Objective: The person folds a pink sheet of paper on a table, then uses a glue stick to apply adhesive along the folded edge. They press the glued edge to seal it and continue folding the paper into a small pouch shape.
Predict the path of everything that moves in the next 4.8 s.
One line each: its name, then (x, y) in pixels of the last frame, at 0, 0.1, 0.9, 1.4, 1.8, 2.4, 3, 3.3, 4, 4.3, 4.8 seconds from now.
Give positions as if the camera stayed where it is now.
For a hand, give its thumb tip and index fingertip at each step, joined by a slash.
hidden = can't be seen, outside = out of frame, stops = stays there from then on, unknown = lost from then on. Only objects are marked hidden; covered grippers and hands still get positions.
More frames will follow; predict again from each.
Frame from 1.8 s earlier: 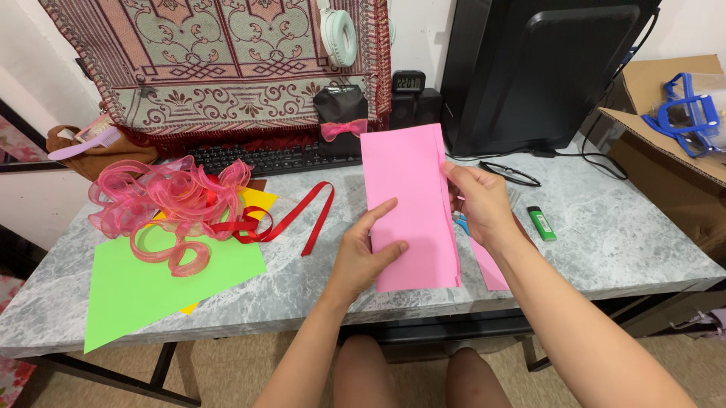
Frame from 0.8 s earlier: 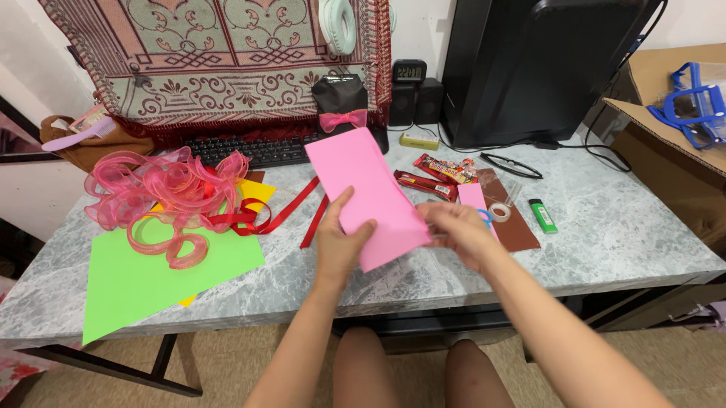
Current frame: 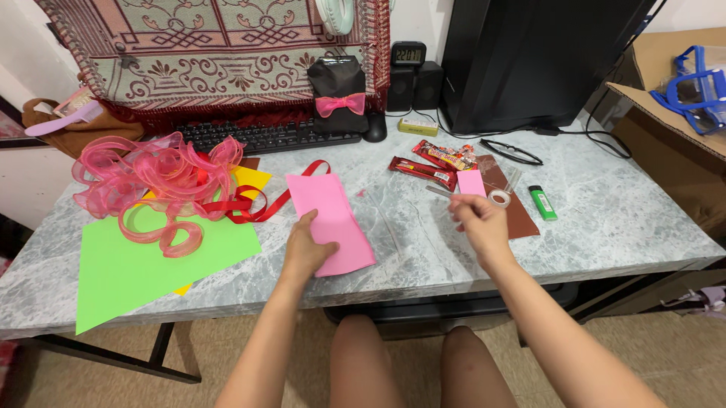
clear glue stick: hidden hidden (425, 183) (447, 195) (440, 157) (442, 162) (454, 156) (451, 164) stops
green lighter: (542, 203) (542, 203) (542, 203) (542, 203) (540, 193) (538, 182) (507, 172) (492, 175) stops
left hand: (339, 244)/(314, 207) (336, 244)/(312, 208) (362, 245)/(352, 224) (438, 217)/(457, 205) (450, 164)/(449, 153) (446, 155)/(444, 152) (452, 175)/(448, 163) (448, 181)/(441, 163) stops
right hand: (457, 205)/(452, 200) (448, 209)/(443, 207) (426, 187)/(427, 198) (453, 190)/(449, 194) (527, 179)/(536, 175) (541, 184)/(548, 181) (524, 138)/(489, 171) (504, 146)/(477, 174) (499, 147)/(476, 173) (498, 147)/(478, 174) (503, 147)/(482, 171)

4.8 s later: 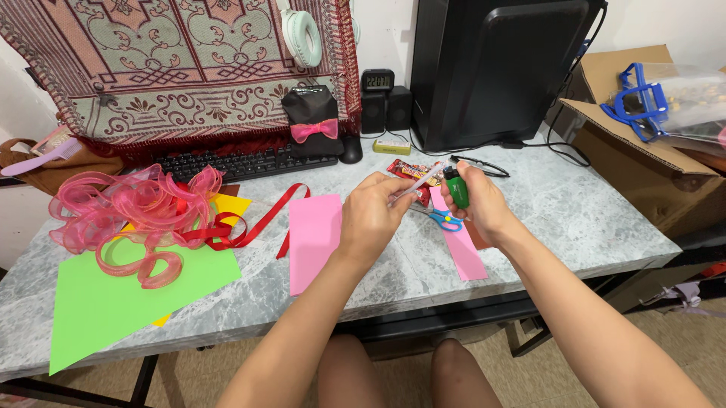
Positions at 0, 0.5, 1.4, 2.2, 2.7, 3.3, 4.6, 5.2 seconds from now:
folded pink paper sheet: (315, 236) (315, 236) (315, 236) (325, 242) (334, 234) (337, 197) (365, 259) (368, 260)
clear glue stick: (417, 184) (420, 184) (401, 196) (483, 209) (465, 213) (414, 213) (440, 219) (424, 219)
green lighter: (456, 188) (459, 190) (504, 213) stops
left hand: (414, 197)/(410, 183) (416, 200)/(411, 186) (401, 200)/(404, 204) (321, 263)/(297, 233) (328, 246)/(316, 237) (325, 215)/(330, 209) (381, 269)/(372, 255) (384, 268)/(373, 249)
right hand: (463, 164)/(447, 186) (468, 163)/(452, 191) (451, 214)/(455, 184) (461, 188)/(458, 196) (438, 203)/(427, 202) (383, 220)/(405, 200) (414, 221)/(417, 220) (401, 230)/(399, 227)

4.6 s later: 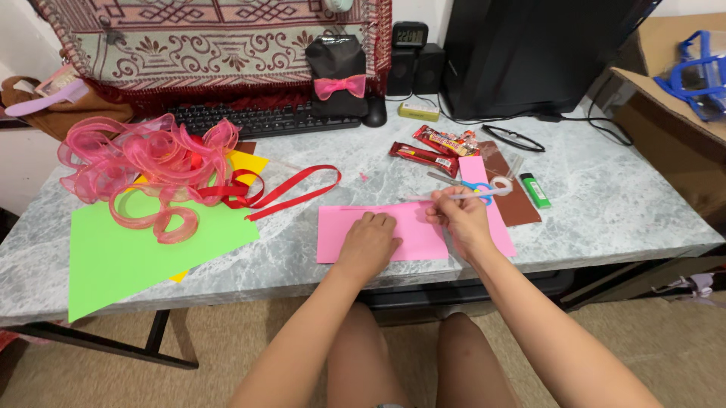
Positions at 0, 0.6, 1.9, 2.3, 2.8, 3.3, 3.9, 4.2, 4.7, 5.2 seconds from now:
clear glue stick: (467, 195) (448, 193) (455, 193) (466, 187) (467, 189) (471, 203) (470, 216) (467, 217) (466, 202) (492, 190)
right hand: (439, 195)/(442, 194) (423, 203)/(421, 200) (434, 202)/(436, 199) (435, 196)/(445, 200) (440, 197)/(448, 201) (449, 201)/(451, 194) (444, 211)/(443, 203) (446, 213)/(444, 204) (444, 200)/(447, 196) (463, 192)/(459, 192)

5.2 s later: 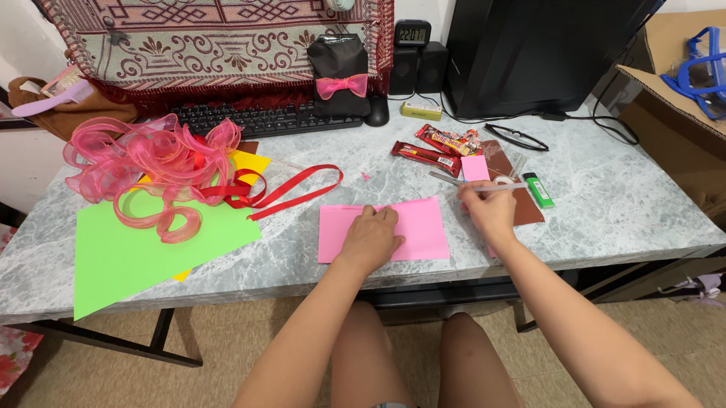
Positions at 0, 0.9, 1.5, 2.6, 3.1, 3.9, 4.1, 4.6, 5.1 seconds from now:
folded pink paper sheet: (386, 230) (382, 232) (382, 231) (382, 235) (387, 243) (388, 247) (392, 250) stops
clear glue stick: (495, 188) (466, 209) (467, 229) (467, 229) (467, 229) (467, 229) (467, 229) hidden hidden
left hand: (401, 241)/(390, 220) (394, 211)/(397, 203) (380, 203)/(382, 199) (391, 201)/(390, 198) (422, 206)/(417, 205) (426, 209)/(424, 212) (429, 204)/(415, 214) (410, 211)/(409, 208) (403, 216)/(402, 214)
right hand: (466, 190)/(462, 190) (458, 214)/(482, 227) (451, 197)/(461, 200) (450, 204)/(445, 205) (451, 207)/(444, 205) (447, 206)/(442, 206) (444, 209)/(441, 209) (438, 209)/(433, 206) (432, 214)/(431, 215)

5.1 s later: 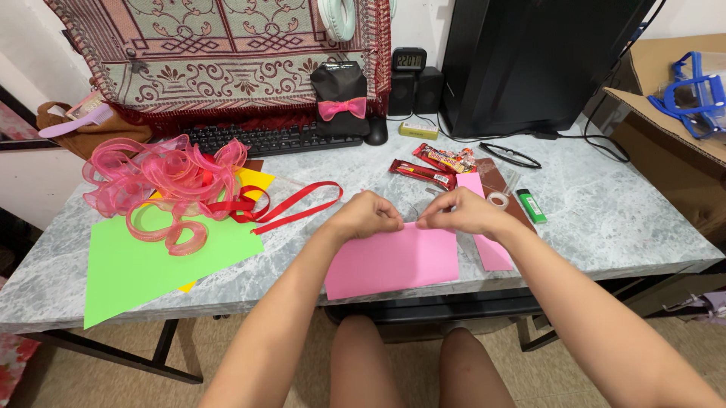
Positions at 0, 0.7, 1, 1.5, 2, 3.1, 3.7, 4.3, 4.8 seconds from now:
folded pink paper sheet: (390, 261) (392, 260) (392, 260) (392, 269) (421, 331) (464, 314) (377, 218) (322, 192) (385, 139)
left hand: (398, 228)/(398, 226) (400, 227)/(401, 229) (401, 226)/(401, 226) (423, 221)/(422, 214) (426, 269)/(421, 264) (432, 313)/(435, 308) (357, 193)/(368, 187) (300, 177)/(304, 171) (357, 156)/(365, 145)
right hand: (426, 227)/(425, 227) (447, 201)/(438, 203) (447, 221)/(448, 221) (440, 218)/(436, 221) (441, 197)/(441, 210) (474, 241)/(470, 243) (436, 183)/(442, 200) (482, 149)/(482, 146) (425, 139)/(425, 142)

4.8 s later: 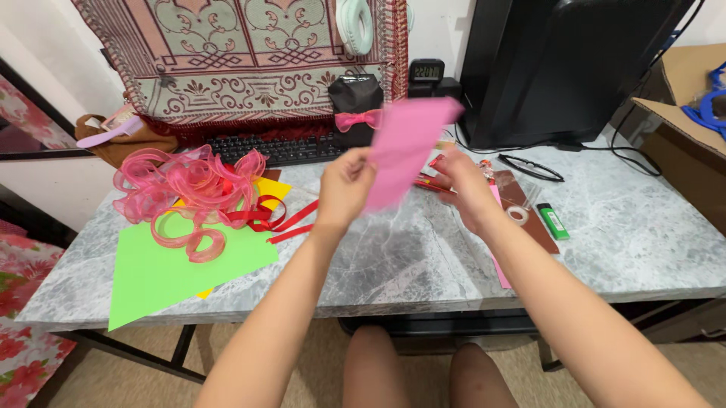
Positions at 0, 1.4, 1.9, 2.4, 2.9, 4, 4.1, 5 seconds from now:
folded pink paper sheet: (403, 150) (428, 212) (432, 221) (440, 246) (429, 232) (352, 198) (345, 199) (507, 164)
left hand: (375, 166)/(382, 155) (417, 209)/(414, 191) (421, 216)/(422, 195) (429, 160)/(399, 124) (407, 153)/(397, 152) (305, 154)/(302, 162) (302, 157)/(300, 164) (445, 278)/(445, 255)
right hand: (444, 150)/(443, 153) (467, 197)/(457, 202) (476, 177)/(462, 184) (444, 188)/(438, 193) (446, 200)/(439, 208) (509, 181)/(503, 188) (516, 183)/(510, 175) (538, 171)/(532, 172)

